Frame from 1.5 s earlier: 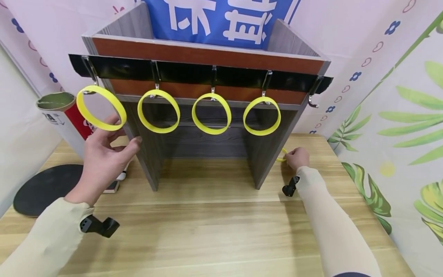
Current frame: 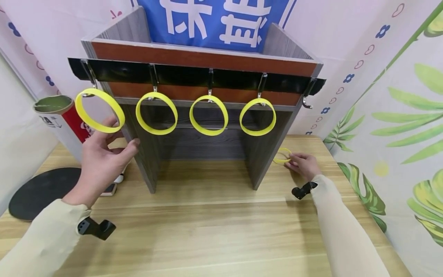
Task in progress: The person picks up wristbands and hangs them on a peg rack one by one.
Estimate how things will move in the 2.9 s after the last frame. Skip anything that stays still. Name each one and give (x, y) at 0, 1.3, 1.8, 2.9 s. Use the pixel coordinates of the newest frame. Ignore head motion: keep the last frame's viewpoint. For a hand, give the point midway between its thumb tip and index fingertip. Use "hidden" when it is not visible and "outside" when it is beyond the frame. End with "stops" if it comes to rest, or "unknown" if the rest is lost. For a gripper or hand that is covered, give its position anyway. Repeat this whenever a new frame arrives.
yellow wristband: (282, 156) (317, 132) (333, 121) (295, 120)
right hand: (282, 155) (320, 134) (336, 119) (299, 122)

